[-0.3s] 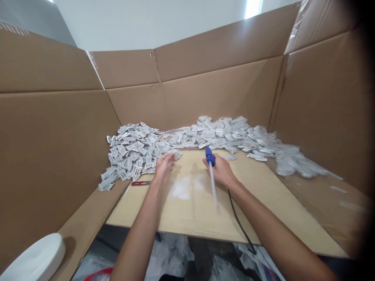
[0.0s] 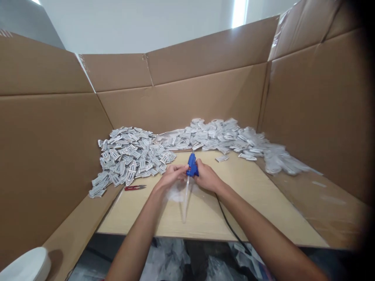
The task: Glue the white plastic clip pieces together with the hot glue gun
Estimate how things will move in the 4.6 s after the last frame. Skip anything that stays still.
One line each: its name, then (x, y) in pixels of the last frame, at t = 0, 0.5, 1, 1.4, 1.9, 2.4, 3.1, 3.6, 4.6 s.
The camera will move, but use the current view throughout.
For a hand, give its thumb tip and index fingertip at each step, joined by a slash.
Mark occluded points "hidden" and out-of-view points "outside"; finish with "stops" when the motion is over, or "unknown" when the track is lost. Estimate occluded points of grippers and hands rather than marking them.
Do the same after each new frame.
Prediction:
blue hot glue gun: (192, 165) (190, 172) (191, 172) (192, 169) (197, 168) (191, 171) (199, 161) (200, 160) (196, 161)
white plastic clip: hidden hidden hidden (184, 188) (184, 179) (176, 175) (180, 166) (185, 170) (179, 165)
white plastic clip: (222, 158) (221, 159) (212, 162) (203, 166) (185, 172) stops
left hand: (189, 165)/(190, 171) (188, 170)/(188, 173) (188, 168)/(189, 170) (190, 165)/(190, 173) (188, 185)/(183, 175) (177, 166)/(174, 166) (191, 170)/(185, 170) (194, 177)/(192, 171) (184, 159)/(181, 165)
right hand: (193, 174)/(193, 167) (225, 156)/(230, 152) (203, 166)/(204, 171) (193, 178)/(190, 170) (197, 181)/(198, 179) (192, 182)/(191, 179) (192, 169)/(194, 170) (194, 168)/(196, 166) (190, 166)/(193, 169)

